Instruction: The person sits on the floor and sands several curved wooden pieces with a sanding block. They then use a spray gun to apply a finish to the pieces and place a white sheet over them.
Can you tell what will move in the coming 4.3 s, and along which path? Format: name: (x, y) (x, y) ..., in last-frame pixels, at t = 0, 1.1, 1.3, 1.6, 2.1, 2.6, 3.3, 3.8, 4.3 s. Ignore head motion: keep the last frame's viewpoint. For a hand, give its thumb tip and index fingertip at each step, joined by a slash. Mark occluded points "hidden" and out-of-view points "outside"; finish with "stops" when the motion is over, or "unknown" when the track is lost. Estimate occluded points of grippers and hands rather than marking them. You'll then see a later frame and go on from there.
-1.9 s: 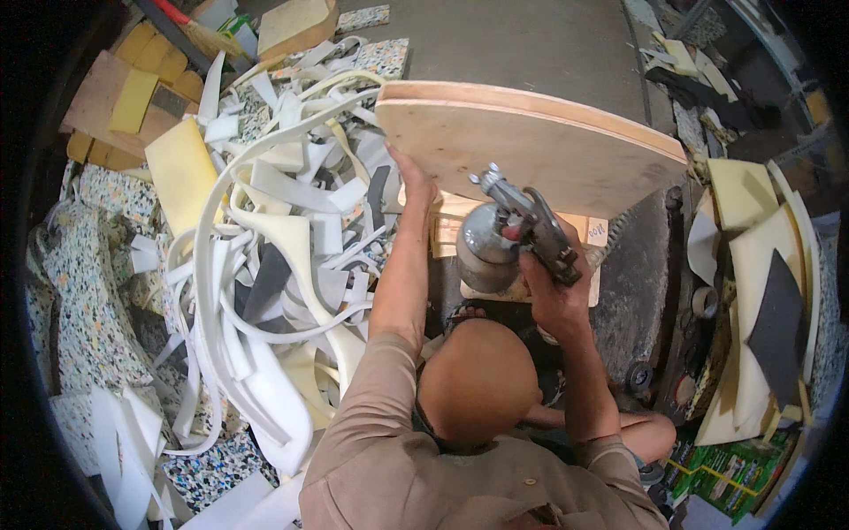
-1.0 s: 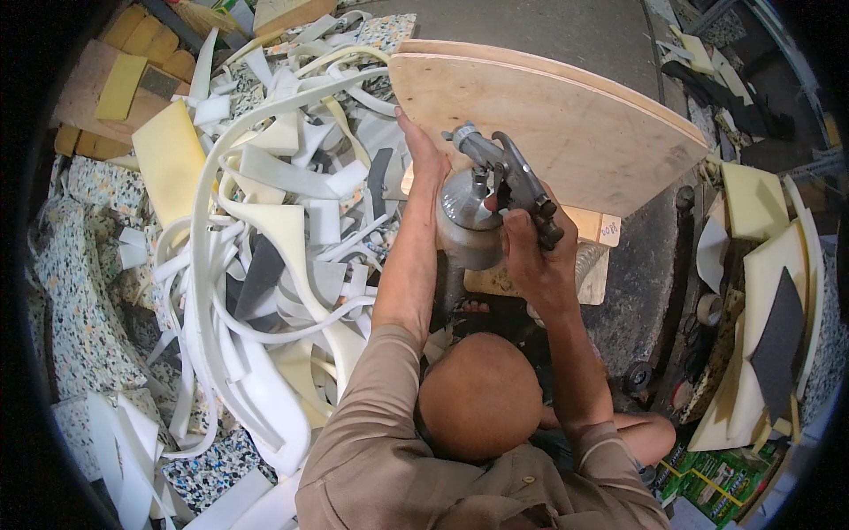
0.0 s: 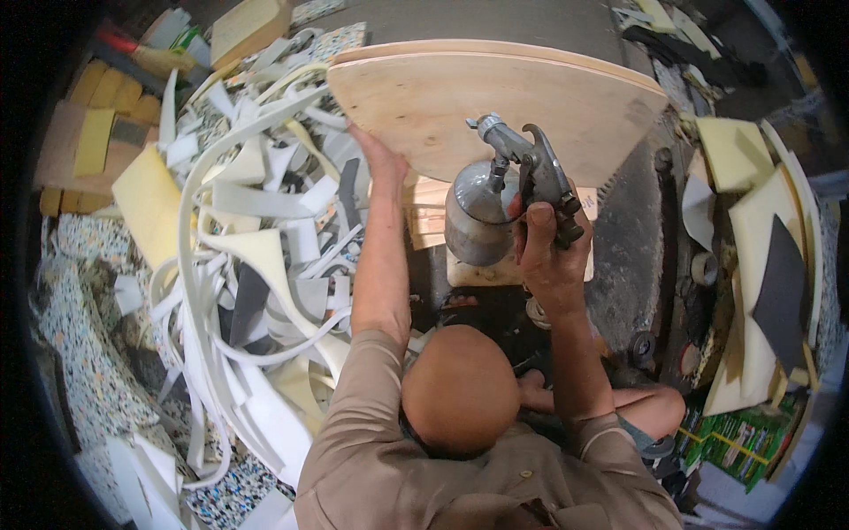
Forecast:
metal spray gun: (497, 196) (648, 221) (645, 234) (629, 255) (612, 275) (611, 276) (572, 287) (600, 285) (620, 270)
curved plywood panel: (494, 113) (512, 117) (512, 116) (508, 118) (505, 122) (500, 117) (496, 115) (505, 111) (508, 106)
left hand: (344, 117)/(369, 93) (343, 114)/(362, 92) (345, 115)/(364, 93) (342, 117)/(360, 95) (351, 110)/(369, 89) (355, 95)/(373, 77) (351, 103)/(368, 78) (349, 108)/(370, 83) (346, 113)/(365, 89)
right hand: (526, 199)/(521, 186) (714, 237)/(680, 215) (718, 249)/(685, 228) (700, 267)/(667, 246) (667, 275)/(640, 265) (625, 268)/(625, 263) (597, 288)/(584, 285) (626, 295)/(611, 286) (648, 284)/(628, 281)

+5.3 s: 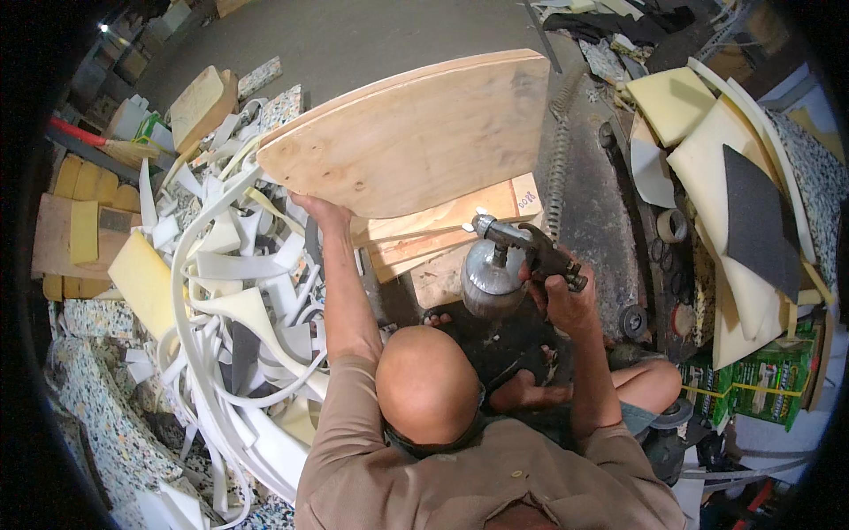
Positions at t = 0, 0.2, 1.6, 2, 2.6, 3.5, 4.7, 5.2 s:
metal spray gun: (503, 262) (525, 265) (535, 291) (550, 297) (542, 311) (471, 311) (410, 322) (478, 307)
curved plywood panel: (414, 139) (414, 138) (413, 148) (429, 176) (436, 184) stops
left hand: (290, 181)/(301, 155) (291, 180)/(305, 154) (288, 190)/(308, 159) (341, 237)/(369, 210) (550, 294)/(563, 277) (509, 408)/(524, 376) (360, 367)/(346, 345) (385, 360)/(373, 337)
right hand: (553, 272)/(530, 264) (560, 276)/(543, 275) (546, 302)/(547, 285) (572, 309)/(563, 312) (554, 326)/(552, 296) (497, 361)/(503, 336) (413, 322)/(422, 300) (484, 305)/(489, 291)

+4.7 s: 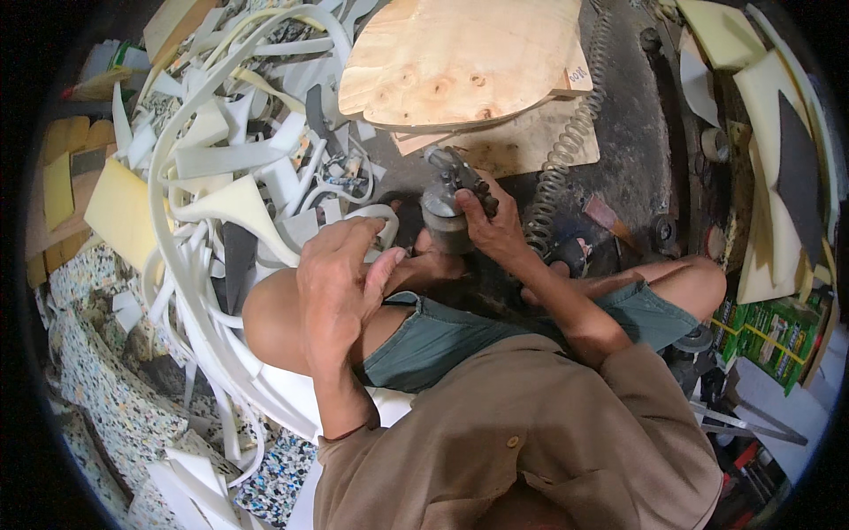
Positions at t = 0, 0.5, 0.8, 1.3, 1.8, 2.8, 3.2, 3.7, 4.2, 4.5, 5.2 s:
metal spray gun: (451, 196) (540, 182) (579, 171) (601, 138) (489, 193) (521, 164) (595, 162) (605, 131) (595, 113) (657, 127) (662, 155)
curved plywood panel: (462, 56) (462, 56) (462, 56) (462, 56) (462, 56) (462, 56) (462, 56) (474, 43) (471, 40) (464, 47) (456, 47)
left hand: (398, 253)/(379, 224) (436, 241)/(419, 210) (446, 234)/(434, 200) (450, 229)/(436, 201) (437, 266)/(413, 257) (422, 261)/(405, 248) (453, 166)/(493, 167) (440, 134)/(480, 117) (426, 143)/(473, 122) (380, 151)/(425, 134) (321, 157)/(343, 150)
right hand: (457, 195)/(465, 170) (542, 180)/(543, 166) (580, 164)/(579, 154) (600, 133)/(601, 127) (497, 193)/(499, 173) (522, 161)/(521, 149) (598, 145)/(593, 146) (612, 129)/(605, 132) (608, 104)/(598, 114) (672, 130)/(663, 128) (667, 165)/(678, 171)

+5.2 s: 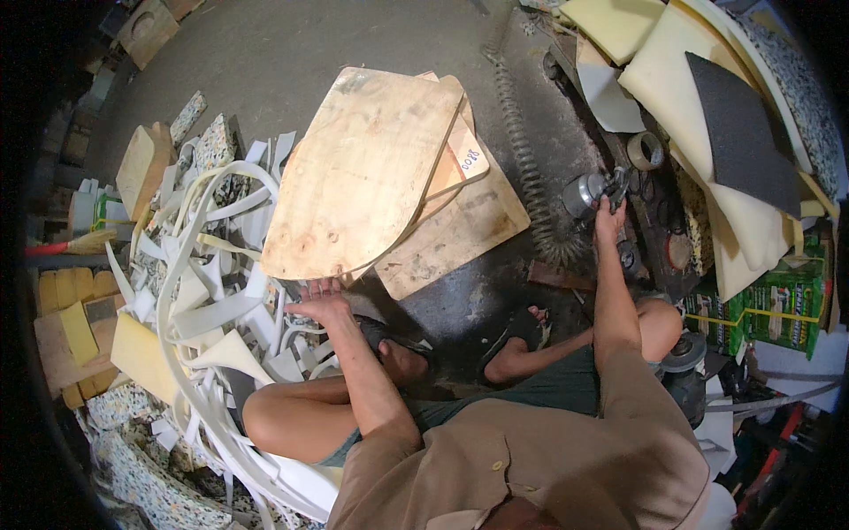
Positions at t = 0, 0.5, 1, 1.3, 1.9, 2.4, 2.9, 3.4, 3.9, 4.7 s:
curved plywood panel: (361, 172) (362, 175) (362, 172) (381, 177) (415, 182) stops
white sheet cut with a curved edge: hidden hidden hidden hidden hidden (691, 460) (691, 460) (712, 450) (686, 414) (686, 414)
large folded white sheet: (716, 431) (716, 431) (716, 431) (716, 431) (716, 431) (716, 431) (716, 431) (680, 423) (614, 415) outside
left hand: (281, 307)/(303, 288) (273, 306)/(294, 293) (266, 306)/(287, 293) (259, 303)/(283, 290) (216, 268)/(230, 269) (341, 157)/(344, 151) (484, 155)/(466, 141) (467, 162)/(460, 152) (467, 171)/(459, 155) (486, 164)/(472, 151)
right hand: (603, 195)/(620, 193) (579, 229)/(583, 242) (482, 73)/(481, 78) (498, 105)/(502, 101) (553, 229)/(569, 213) (645, 411)/(648, 409) (621, 457)/(607, 451) (649, 428)/(650, 428) (595, 430)/(608, 429) unknown

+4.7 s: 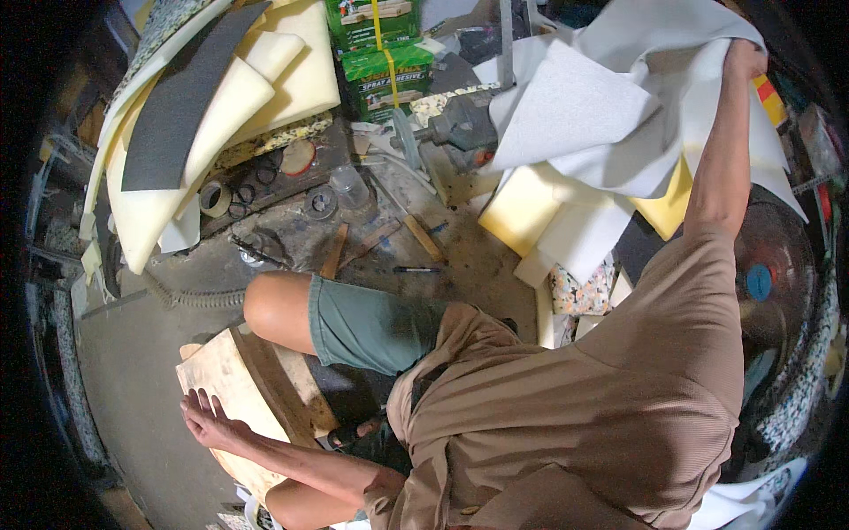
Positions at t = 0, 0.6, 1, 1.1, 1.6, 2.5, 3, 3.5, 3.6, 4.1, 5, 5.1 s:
white sheet cut with a curved edge: (570, 106) (570, 106) (570, 106) (570, 106) (570, 106) (499, 110) (403, 68) (284, 342) (300, 337) (304, 345) (257, 434) (260, 434)
large folded white sheet: (670, 93) (481, 209) (480, 244) (487, 241) (478, 245) (455, 241) stops
left hand: (181, 402)/(185, 396) (180, 386)/(185, 381) (180, 369)/(184, 364) (179, 363)/(184, 359) (186, 373)/(192, 371) (188, 375)/(191, 366) (200, 371)/(186, 333) (255, 417)/(214, 426) (265, 415)/(211, 406) (253, 400)/(223, 388) (312, 498)/(302, 493) (319, 494)/(309, 490)
right hand: (744, 27)/(742, 29) (466, 257)/(467, 254) (500, 251)/(495, 240) (515, 237)/(507, 224) (511, 241)/(504, 217) (537, 58)/(541, 54) (403, 163)/(350, 156) (384, 351)/(361, 333) (390, 288)/(380, 265) (386, 244)/(378, 243) (218, 310)/(219, 302) (218, 311)/(221, 302)

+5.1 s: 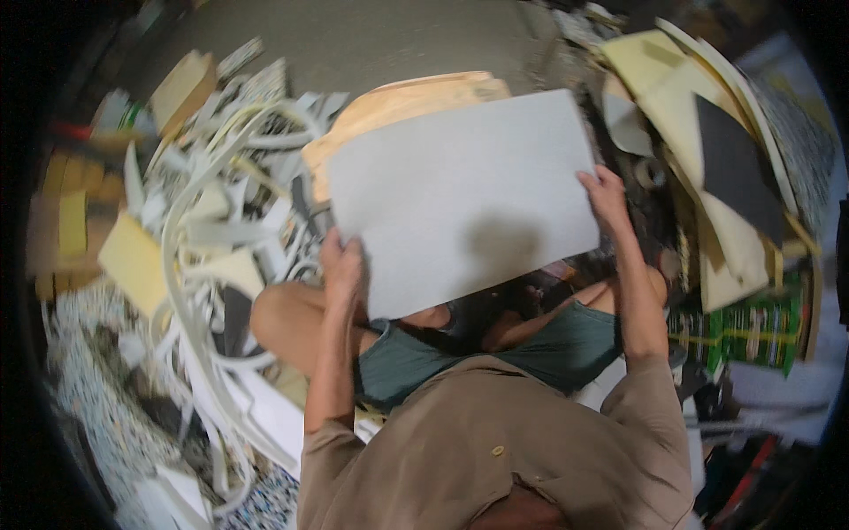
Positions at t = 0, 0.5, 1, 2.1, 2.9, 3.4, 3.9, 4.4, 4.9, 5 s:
white sheet cut with a curved edge: (460, 199) (467, 216) (439, 175) (445, 153) (445, 130) stops
left hand: (354, 240)/(356, 225) (360, 245)/(360, 230) (320, 201)/(322, 180) (303, 197)/(293, 192) (288, 201)/(270, 204) (295, 190)/(280, 190) (296, 190)/(278, 190) (296, 192)/(279, 192) (289, 198)/(268, 201) (289, 197)/(267, 201)
right hand: (581, 175)/(585, 179) (582, 175)/(581, 172) (573, 149)/(574, 142) (536, 146)/(537, 148) (536, 146)/(538, 144) (532, 143)/(532, 141) stops

